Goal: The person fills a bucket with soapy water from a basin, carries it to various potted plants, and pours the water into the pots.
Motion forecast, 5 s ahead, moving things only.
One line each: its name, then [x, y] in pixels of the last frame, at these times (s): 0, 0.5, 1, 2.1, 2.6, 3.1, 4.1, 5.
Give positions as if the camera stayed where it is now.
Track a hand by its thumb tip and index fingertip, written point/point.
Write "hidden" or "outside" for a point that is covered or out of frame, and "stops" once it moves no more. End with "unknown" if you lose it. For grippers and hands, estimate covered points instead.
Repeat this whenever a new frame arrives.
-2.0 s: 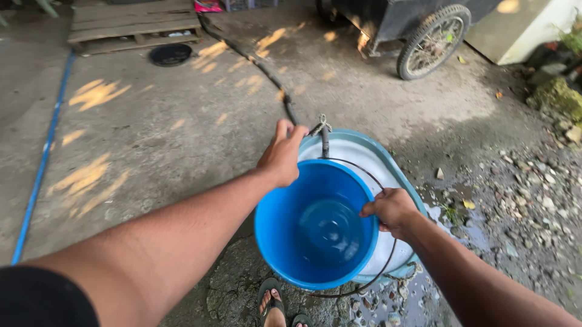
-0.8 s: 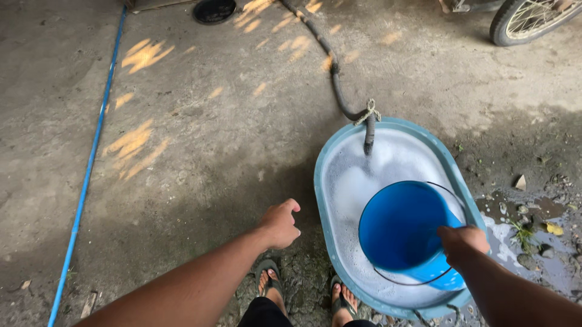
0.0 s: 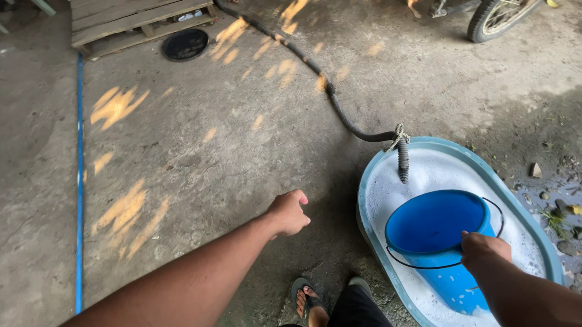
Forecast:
blue plastic bucket with wire handle: [443, 245] [468, 239] [486, 237] [452, 229] [497, 238] [481, 194] [160, 30] outside
left hand: [305, 222]/[305, 203] [328, 215]/[328, 198] [371, 210]/[370, 197] [371, 210]/[370, 200] [371, 185]/[369, 178] [416, 174]/[416, 166] [171, 5]/[162, 19] outside
right hand: [465, 229]/[469, 249] [462, 235]/[472, 238] [450, 247]/[456, 251] [486, 225]/[472, 228] [547, 203]/[550, 215] [509, 120]/[528, 128] outside outside

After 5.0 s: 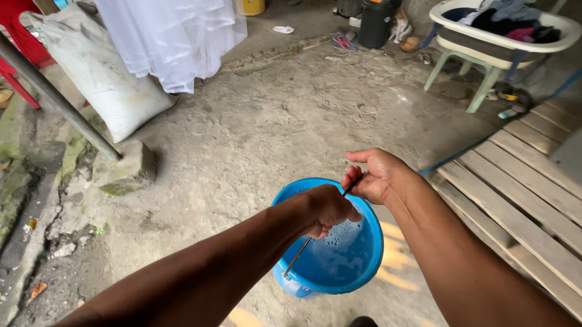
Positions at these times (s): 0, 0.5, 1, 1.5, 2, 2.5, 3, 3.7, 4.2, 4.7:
blue plastic bucket with wire handle: [327, 239] [355, 127] [373, 56] [322, 11] [255, 4] outside outside outside outside outside
left hand: [362, 219]/[345, 220] [369, 107]/[357, 107] [385, 35]/[375, 37] outside outside outside outside outside outside outside
right hand: [348, 156]/[352, 167] [354, 73]/[356, 83] [377, 11]/[378, 18] [353, 4]/[358, 25] [274, 13]/[274, 12] outside outside outside outside outside

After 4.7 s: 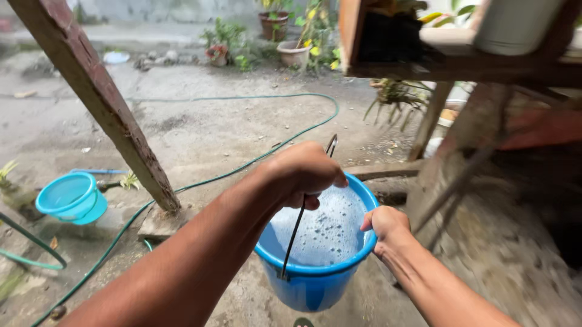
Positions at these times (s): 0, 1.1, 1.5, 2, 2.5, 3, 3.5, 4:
blue plastic bucket with wire handle: [315, 239] [263, 59] [267, 43] [278, 29] [291, 21] [300, 22] [306, 22] [311, 29]
left hand: [347, 182]/[327, 186] [276, 17]/[267, 17] [274, 13]/[268, 13] [284, 7]/[279, 5] [295, 4]/[290, 3] [299, 10]/[298, 10] [297, 25]/[298, 27] [305, 32]/[307, 33]
right hand: [366, 226]/[367, 218] [290, 65]/[290, 70] [287, 50]/[289, 55] [293, 34]/[295, 40] [302, 24]/[303, 27] [308, 19]/[308, 22] [313, 16]/[313, 20] [318, 17]/[323, 22]

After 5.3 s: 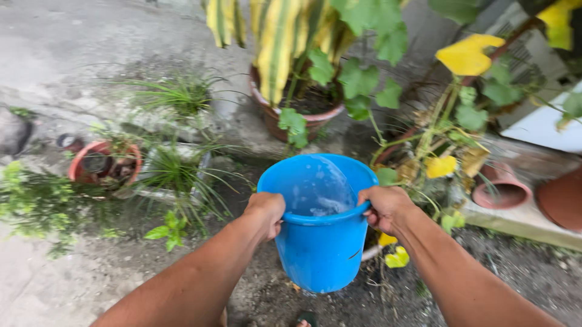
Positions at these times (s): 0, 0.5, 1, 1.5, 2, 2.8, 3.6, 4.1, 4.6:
blue plastic bucket with wire handle: [317, 221] [238, 198] [233, 172] [238, 144] [241, 111] [191, 119] [143, 117] [229, 163] [367, 140]
left hand: [276, 205]/[281, 208] [201, 204]/[191, 203] [202, 177]/[196, 174] [199, 130]/[197, 128] [201, 104]/[191, 100] [157, 142]/[150, 139] [126, 145]/[113, 143] [206, 142]/[204, 139] [317, 138]/[307, 128]
right hand: [360, 203]/[368, 202] [243, 156]/[247, 159] [251, 135]/[254, 139] [242, 93]/[246, 96] [225, 44]/[229, 49] [172, 67]/[177, 70] [108, 60]/[113, 66] [251, 113]/[252, 119] [349, 50]/[355, 60]

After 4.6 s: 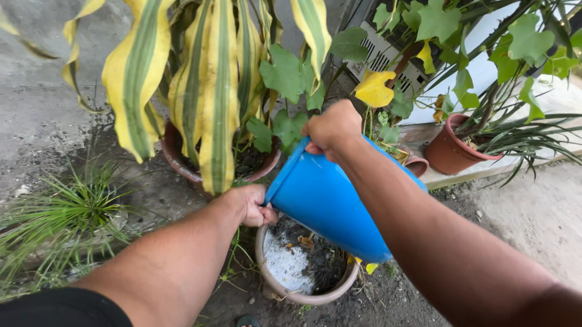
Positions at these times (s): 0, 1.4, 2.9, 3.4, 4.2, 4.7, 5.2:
blue plastic bucket with wire handle: [341, 198] [335, 217] hidden hidden hidden hidden hidden
left hand: [278, 201]/[267, 197] [288, 214]/[289, 204] unknown
right hand: [304, 129]/[315, 139] [371, 197]/[381, 218] unknown

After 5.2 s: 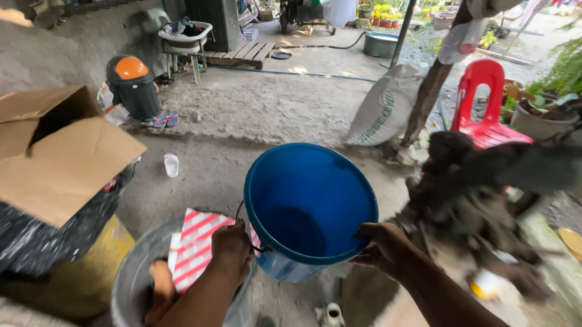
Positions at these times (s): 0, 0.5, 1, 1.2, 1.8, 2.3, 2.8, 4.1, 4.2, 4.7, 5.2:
blue plastic bucket with wire handle: [309, 211] [305, 127] [335, 86] [343, 75] [359, 39] [366, 31] [380, 25] [390, 7] [393, 8] [401, 16] [399, 23]
left hand: [238, 221]/[244, 234] [263, 125]/[266, 131] [301, 92]/[305, 93] [314, 76]/[315, 80] [336, 37]/[336, 40] [353, 21]/[350, 28] [375, 19]/[373, 18] outside outside [380, 13]/[380, 13] [381, 16]/[380, 17]
right hand: [356, 229]/[351, 233] [333, 141]/[334, 147] [354, 92]/[355, 95] [360, 83]/[361, 86] [369, 44]/[372, 48] [376, 35]/[377, 38] [389, 27]/[389, 31] [401, 4]/[403, 4] [402, 4]/[405, 4] [403, 12]/[407, 13] [398, 21]/[401, 21]

